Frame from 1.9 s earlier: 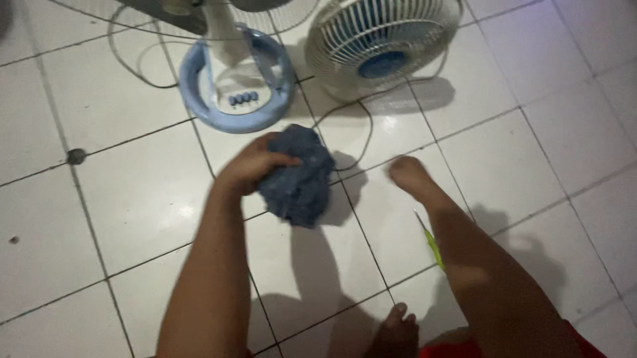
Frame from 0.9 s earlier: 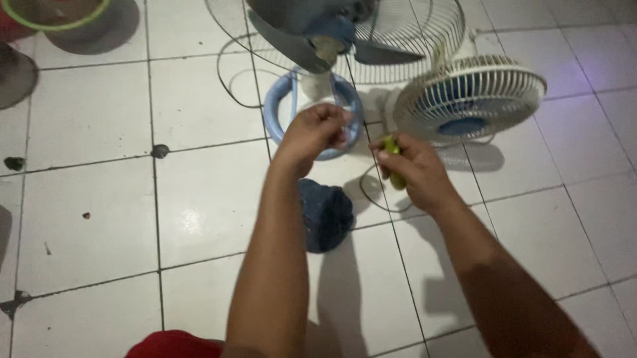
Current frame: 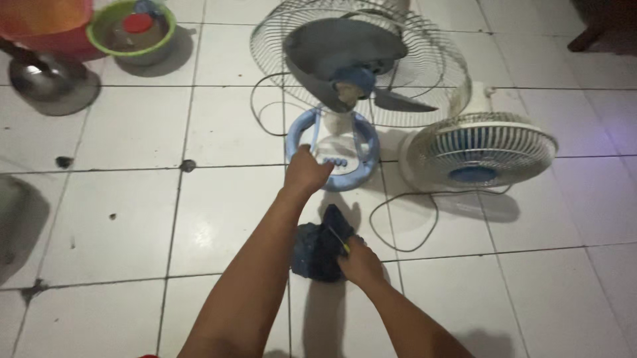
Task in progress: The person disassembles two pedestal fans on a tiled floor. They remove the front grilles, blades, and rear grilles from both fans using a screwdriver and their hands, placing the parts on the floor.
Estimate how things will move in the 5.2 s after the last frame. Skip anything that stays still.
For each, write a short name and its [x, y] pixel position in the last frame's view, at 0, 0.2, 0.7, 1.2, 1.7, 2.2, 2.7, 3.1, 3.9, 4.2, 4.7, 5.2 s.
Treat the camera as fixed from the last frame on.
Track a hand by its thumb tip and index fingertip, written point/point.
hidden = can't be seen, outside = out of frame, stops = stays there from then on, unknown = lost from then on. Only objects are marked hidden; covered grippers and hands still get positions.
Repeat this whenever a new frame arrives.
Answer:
dark blue cloth: [320, 249] [350, 242] [428, 249] [441, 236] [466, 234] [482, 255] stops
green-handled screwdriver: [344, 246] [392, 245] [486, 278] [417, 235] [431, 241] [452, 249] stops
white pedestal fan with blue ring base: [343, 101] [341, 108] [345, 114] [346, 111] [348, 112] [356, 114] stops
blue three-blade fan propeller: [352, 76] [348, 84] [355, 90] [357, 111] [356, 120] [361, 125] [358, 120] stops
round white blade lock cap: [347, 93] [342, 100] [350, 107] [356, 127] [354, 134] [359, 140] [354, 137] [352, 140] [359, 135] stops
left hand: [335, 167]/[307, 149] [333, 177]/[311, 152] [326, 203]/[305, 158] [318, 215]/[305, 172] [320, 219]/[307, 179] [371, 210]/[353, 202] [336, 136]/[331, 137] [342, 140]/[342, 131] [326, 145]/[335, 131] [328, 140]/[335, 139] [327, 141]/[335, 137] [333, 135]/[332, 136]
right hand: [339, 260]/[349, 247] [381, 245]/[389, 239] [468, 274]/[494, 282] [406, 246]/[416, 241] [471, 241]/[483, 240] [415, 193]/[417, 189] [368, 134]/[353, 140] [364, 135]/[352, 142] [359, 132]/[351, 141] [352, 135]/[349, 150] [364, 133]/[346, 141] [355, 135]/[348, 147]

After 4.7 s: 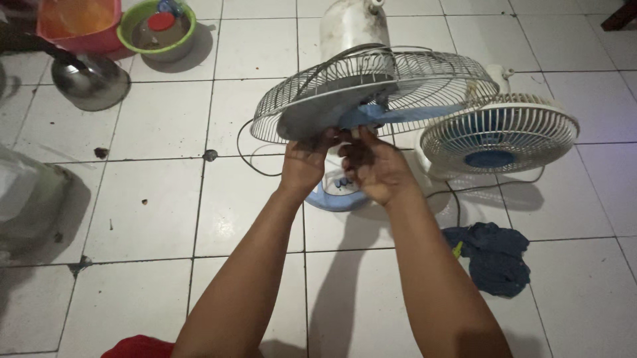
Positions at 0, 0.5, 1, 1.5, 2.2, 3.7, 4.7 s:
left hand: [328, 137]/[336, 133] [333, 132]/[333, 132] [334, 134]/[334, 131] [336, 141]/[339, 136] [334, 137]/[334, 134] [337, 150]/[343, 137] [329, 135]/[334, 133]
right hand: [365, 128]/[348, 136] [356, 130]/[351, 143] [354, 136]/[352, 146] [369, 130]/[365, 140] [367, 133]/[352, 147] [393, 121]/[366, 120] [350, 134]/[357, 140]

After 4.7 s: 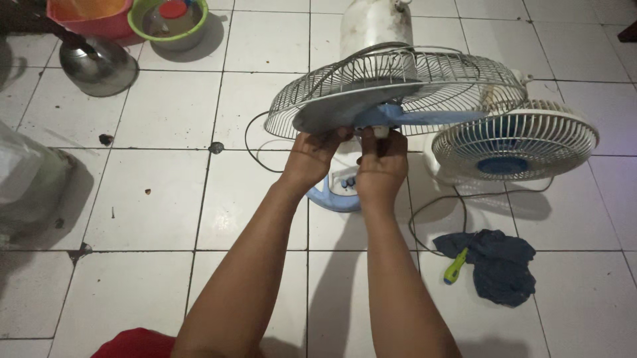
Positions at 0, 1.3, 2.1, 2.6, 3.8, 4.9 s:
right hand: [366, 132]/[372, 138] [377, 139]/[375, 138] [383, 139]/[368, 135] [373, 141]/[380, 137] [386, 143]/[378, 141] [382, 140]/[364, 141]

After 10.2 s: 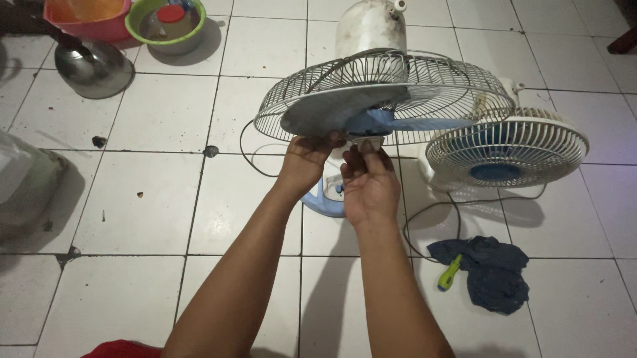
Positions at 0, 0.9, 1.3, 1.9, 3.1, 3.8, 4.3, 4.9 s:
blue three-blade fan propeller: [369, 121] [364, 123] [364, 123] [372, 121] [399, 134] [389, 136] [394, 154] [334, 198]
round white blade lock cap: [369, 143] [320, 225] [290, 230] [229, 232] stops
left hand: [336, 139]/[342, 135] [317, 200]/[302, 203] [294, 223]/[282, 216] [250, 179]/[219, 171] [442, 92]/[429, 46] [464, 108]/[451, 33] [467, 107]/[441, 38] [405, 242]/[377, 217]
right hand: [373, 145]/[367, 143] [309, 231]/[317, 220] [304, 234]/[312, 216] [411, 139]/[370, 141] [393, 123]/[376, 102] [384, 138]/[376, 125] [374, 150]/[372, 150] [350, 205]/[345, 194]

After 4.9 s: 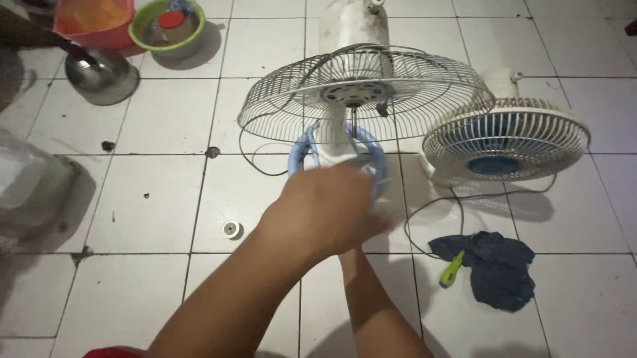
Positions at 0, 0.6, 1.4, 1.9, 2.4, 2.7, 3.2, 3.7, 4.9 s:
green-handled screwdriver: [454, 266] [454, 266] [448, 241] [420, 229] [369, 174] [376, 189] [468, 227] [394, 247] [375, 288]
blue three-blade fan propeller: [324, 186] [296, 214] [185, 190] [192, 201] stops
left hand: [386, 226]/[360, 202] [256, 193]/[252, 190] [193, 225]/[201, 219] [277, 162]/[262, 169] [355, 139]/[360, 138] [354, 157]/[336, 145] [359, 137]/[372, 138] [347, 117]/[359, 106] [323, 145]/[337, 134]
right hand: [346, 193]/[342, 183] [282, 210]/[324, 192] [434, 240]/[456, 249] [415, 235]/[427, 237] [354, 183]/[359, 179] [366, 196]/[367, 182] [444, 168]/[435, 155] [404, 177]/[398, 165] [385, 234]/[379, 219]

